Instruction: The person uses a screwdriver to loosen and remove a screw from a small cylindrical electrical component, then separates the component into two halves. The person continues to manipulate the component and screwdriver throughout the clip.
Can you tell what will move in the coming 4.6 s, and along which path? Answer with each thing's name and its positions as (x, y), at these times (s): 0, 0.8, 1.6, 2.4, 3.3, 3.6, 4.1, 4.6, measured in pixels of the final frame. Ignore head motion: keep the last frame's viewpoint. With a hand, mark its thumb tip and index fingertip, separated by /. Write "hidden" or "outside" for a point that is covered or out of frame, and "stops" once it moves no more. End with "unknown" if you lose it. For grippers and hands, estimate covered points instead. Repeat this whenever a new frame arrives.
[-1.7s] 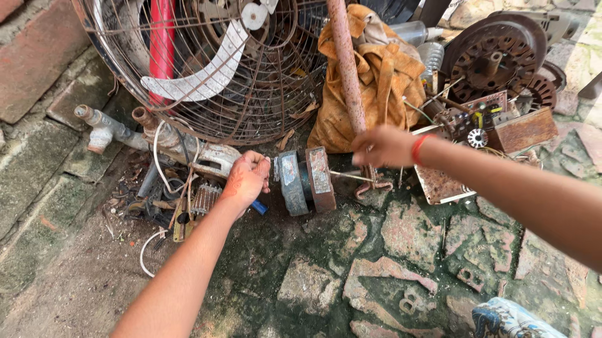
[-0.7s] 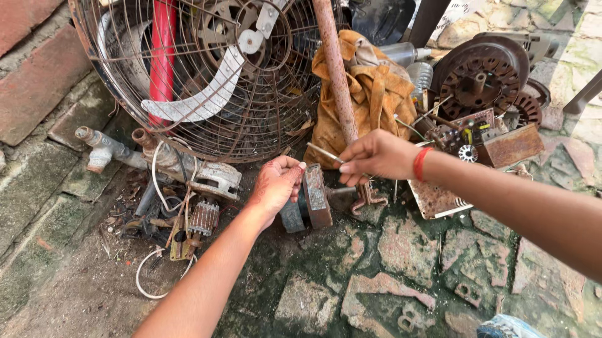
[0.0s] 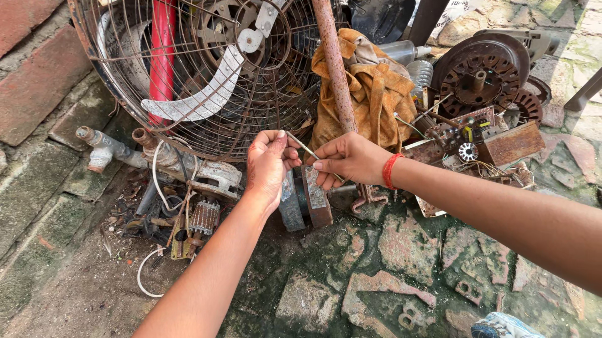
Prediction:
long thin metal bolt: (313, 155) (309, 147) (311, 140) (297, 39) (287, 48) (283, 60) (250, 63) (197, 60)
left hand: (282, 132)/(286, 137) (286, 137)/(288, 148) (291, 107)/(288, 121) (281, 4)/(279, 27) (266, 61)/(271, 53) (255, 60)/(258, 54) (216, 43)/(225, 46) (163, 48)/(159, 40)
right hand: (315, 164)/(309, 169) (333, 164)/(333, 158) (309, 139)/(301, 155) (296, 44)/(295, 65) (301, 53)/(302, 55) (295, 63)/(298, 68) (265, 69)/(267, 75) (210, 61)/(214, 70)

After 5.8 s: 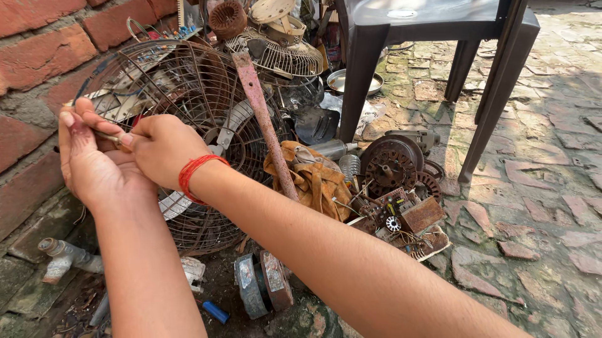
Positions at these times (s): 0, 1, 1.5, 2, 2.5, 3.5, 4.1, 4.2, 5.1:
left hand: (62, 118)/(66, 104) (84, 138)/(71, 132) (80, 133)/(70, 127) (56, 139)/(97, 132) (74, 134)/(67, 130) (96, 143)/(68, 136) (78, 116)/(96, 110) (65, 109)/(86, 103) (47, 114)/(90, 121)
right hand: (127, 140)/(134, 149) (131, 146)/(139, 158) (128, 138)/(133, 152) (123, 138)/(128, 153) (126, 140)/(132, 155) (133, 137)/(140, 153) (132, 128)/(137, 144) (133, 134)/(135, 147) (129, 125)/(130, 139)

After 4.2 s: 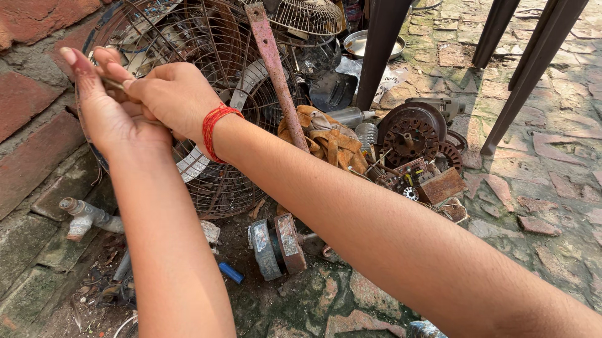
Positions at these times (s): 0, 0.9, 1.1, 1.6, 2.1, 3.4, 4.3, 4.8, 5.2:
long thin metal bolt: (116, 84) (109, 77) (109, 84) (107, 84) (102, 82) (107, 84) (108, 84) (116, 89) (117, 90)
left hand: (60, 55)/(84, 51) (42, 60)/(90, 72) (46, 60)/(83, 70) (59, 77)/(79, 54) (51, 75)/(68, 52) (52, 78)/(84, 48) (59, 80)/(71, 55) (62, 86)/(86, 64) (59, 80)/(97, 73)
right hand: (134, 86)/(138, 102) (129, 75)/(133, 92) (124, 84)/(127, 96) (128, 81)/(127, 102) (124, 80)/(127, 100) (127, 80)/(135, 105) (126, 79)/(130, 105) (130, 80)/(136, 105) (135, 82)/(138, 107)

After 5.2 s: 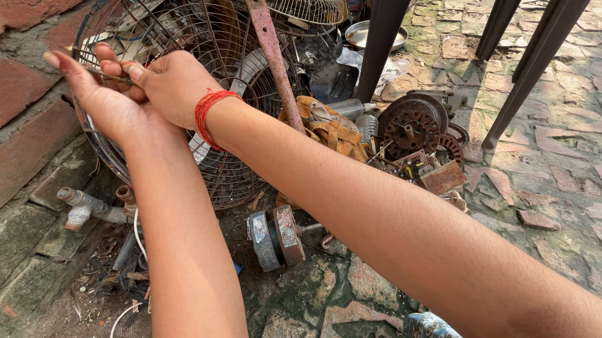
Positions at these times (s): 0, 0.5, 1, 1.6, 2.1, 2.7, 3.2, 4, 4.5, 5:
long thin metal bolt: (113, 77) (115, 76) (117, 78) (122, 77) (120, 72) (119, 74) (116, 69) (123, 78) (129, 80) (135, 84)
left hand: (53, 66)/(93, 59) (53, 63)/(91, 52) (57, 65)/(96, 49) (63, 61)/(102, 50) (63, 62)/(95, 53) (68, 67)/(80, 49) (68, 68)/(96, 54) (81, 74)/(102, 51) (84, 76)/(113, 68) (82, 72)/(120, 78)
right hand: (132, 69)/(134, 95) (129, 67)/(132, 95) (132, 69)/(135, 96) (134, 66)/(139, 95) (137, 66)/(141, 96) (133, 63)/(141, 95) (137, 61)/(147, 96) (142, 67)/(147, 101) (143, 70)/(150, 103) (145, 73)/(152, 105)

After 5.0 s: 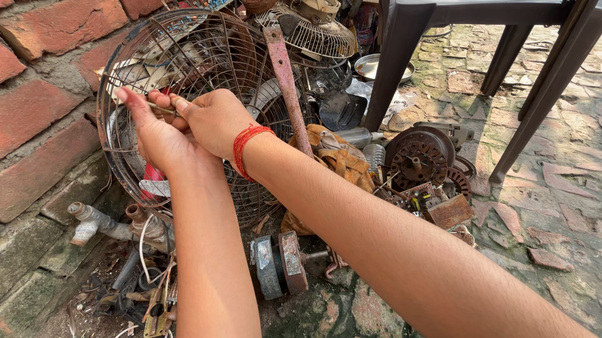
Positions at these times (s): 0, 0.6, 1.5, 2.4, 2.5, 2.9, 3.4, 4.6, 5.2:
long thin metal bolt: (165, 110) (166, 115) (161, 108) (157, 118) (157, 121) (155, 104) (149, 103) (129, 103) (139, 108)
left hand: (120, 98)/(152, 104) (118, 100)/(151, 96) (109, 105)/(150, 91) (103, 102)/(128, 102) (101, 100)/(128, 98) (114, 96)/(133, 81) (100, 92)/(137, 83) (76, 113)/(133, 111) (82, 105)/(132, 105)
right hand: (175, 100)/(178, 129) (176, 104)/(179, 130) (175, 99)/(177, 128) (152, 125)/(165, 119) (162, 133)/(173, 124) (176, 106)/(185, 127) (156, 106)/(169, 118) (153, 109)/(166, 128) (154, 112)/(169, 131)

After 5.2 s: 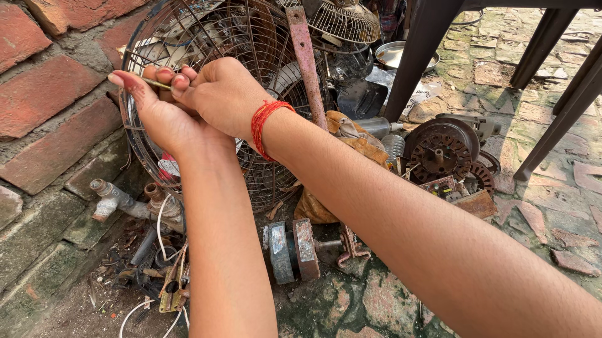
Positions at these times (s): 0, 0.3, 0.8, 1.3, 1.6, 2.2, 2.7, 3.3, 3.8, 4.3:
long thin metal bolt: (160, 85) (158, 83) (167, 85) (177, 91) (181, 90) (180, 91) (184, 94) (179, 81) (184, 84) (189, 86)
left hand: (104, 80)/(153, 82) (108, 81)/(157, 83) (134, 81)/(168, 82) (136, 83)/(177, 88) (134, 94)/(178, 92) (139, 88)/(178, 90) (141, 90)/(174, 88) (145, 75)/(163, 57) (144, 72)/(169, 63) (152, 73)/(171, 63)
right hand: (175, 89)/(188, 110) (178, 87)/(187, 110) (188, 89)/(199, 109) (197, 92)/(205, 113) (199, 86)/(205, 113) (197, 88)/(200, 114) (188, 86)/(194, 108) (199, 76)/(203, 108) (197, 74)/(207, 111) (204, 77)/(208, 111)

